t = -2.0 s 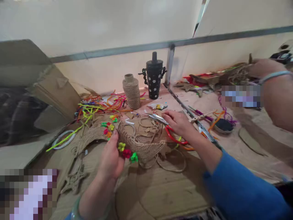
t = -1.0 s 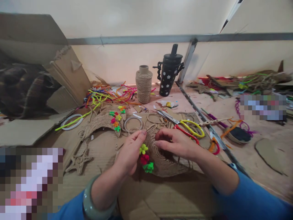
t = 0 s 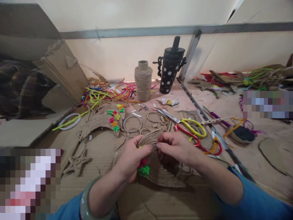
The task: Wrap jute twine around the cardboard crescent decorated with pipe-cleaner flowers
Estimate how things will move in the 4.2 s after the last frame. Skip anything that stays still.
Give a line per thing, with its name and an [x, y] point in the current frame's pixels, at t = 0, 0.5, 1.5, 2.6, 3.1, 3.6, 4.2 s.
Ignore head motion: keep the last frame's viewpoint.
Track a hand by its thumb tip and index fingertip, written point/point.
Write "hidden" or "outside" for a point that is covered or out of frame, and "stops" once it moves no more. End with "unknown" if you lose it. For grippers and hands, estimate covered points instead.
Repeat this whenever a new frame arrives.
jute-wrapped crescent with pipe-cleaner flowers: [155, 163] [154, 167] [155, 169] [153, 170] stops
left hand: [158, 147]/[154, 140] [156, 146]/[156, 137] [157, 147]/[157, 138] [158, 147]/[158, 141] stops
right hand: [157, 146]/[158, 151] [158, 142]/[158, 148] [158, 145]/[155, 149] [159, 145]/[157, 152] [160, 142]/[154, 147] [160, 139]/[154, 142] [162, 136]/[155, 140]

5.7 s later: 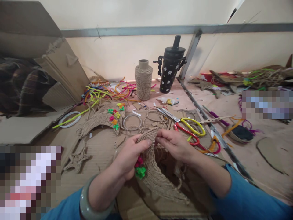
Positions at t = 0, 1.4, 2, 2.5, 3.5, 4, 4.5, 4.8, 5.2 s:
left hand: [156, 142]/[157, 138] [155, 142]/[157, 137] [158, 146]/[158, 138] [156, 148]/[157, 138] [154, 145]/[154, 136] [155, 148]/[154, 137] [154, 146]/[153, 135] [157, 148]/[154, 135] [157, 148]/[155, 136]
right hand: [155, 139]/[152, 144] [157, 143]/[150, 147] [156, 143]/[152, 146] [157, 141]/[155, 146] [156, 146]/[157, 149] [157, 146]/[158, 148] [157, 140]/[156, 144] stops

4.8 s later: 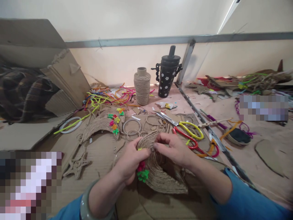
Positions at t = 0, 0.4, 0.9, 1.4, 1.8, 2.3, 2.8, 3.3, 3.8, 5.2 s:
left hand: [155, 152]/[153, 139] [155, 152]/[154, 140] [154, 147]/[153, 140] [153, 146]/[152, 139] [152, 145]/[152, 139] [152, 152]/[153, 140] [153, 153]/[154, 140] [155, 149]/[154, 142] stops
right hand: [155, 146]/[154, 149] [155, 145]/[154, 149] [156, 144]/[155, 150] [156, 143]/[157, 150] [155, 150]/[156, 154] [155, 147]/[156, 153] [155, 145]/[156, 150] [154, 146]/[150, 151] [156, 142]/[156, 149] [157, 140]/[152, 136]

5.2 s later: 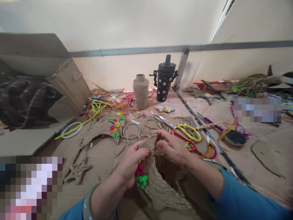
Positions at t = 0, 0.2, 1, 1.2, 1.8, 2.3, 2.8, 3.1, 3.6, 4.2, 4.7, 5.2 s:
jute-wrapped crescent with pipe-cleaner flowers: [152, 173] [151, 171] [152, 173] [153, 173] [155, 173] [155, 173] [154, 174] [154, 174] [154, 176] [154, 176] [153, 167] [153, 163]
left hand: [153, 151]/[154, 143] [152, 149]/[152, 143] [150, 145]/[150, 143] [150, 143]/[150, 146] [154, 149]/[152, 144] [155, 150]/[151, 145] [155, 152]/[151, 147] [152, 150]/[151, 144] [153, 151]/[152, 146] [154, 152]/[152, 147] [152, 148]/[150, 143] [151, 144]/[149, 142]
right hand: [155, 142]/[151, 138] [152, 144]/[152, 146] [150, 145]/[152, 150] [150, 145]/[151, 149] [151, 145]/[150, 149] [151, 146]/[151, 149] [151, 147]/[152, 150] [152, 142]/[153, 148] [150, 151]/[156, 154] [151, 148]/[153, 152] [150, 146]/[157, 153] [150, 149]/[158, 153]

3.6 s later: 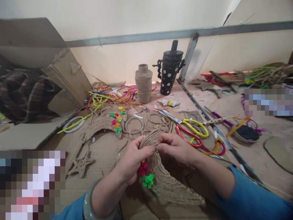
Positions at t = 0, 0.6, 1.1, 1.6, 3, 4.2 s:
jute-wrapped crescent with pipe-cleaner flowers: [159, 174] [160, 174] [157, 164] [158, 160] [156, 157] [152, 153]
left hand: [158, 147]/[156, 142] [159, 149]/[156, 143] [157, 145]/[155, 139] [156, 140]/[153, 138] [152, 140]/[151, 135] [153, 138]/[149, 134]

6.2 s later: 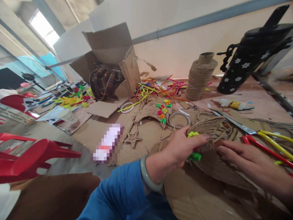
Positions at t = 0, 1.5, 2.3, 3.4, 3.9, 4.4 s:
jute-wrapped crescent with pipe-cleaner flowers: [210, 154] [216, 164] [220, 158] [221, 131] [217, 130] [221, 133]
left hand: [217, 137]/[207, 134] [229, 152]/[219, 144] [206, 128]/[208, 132] [205, 132]/[192, 123] [215, 138]/[208, 136] [220, 144]/[218, 139]

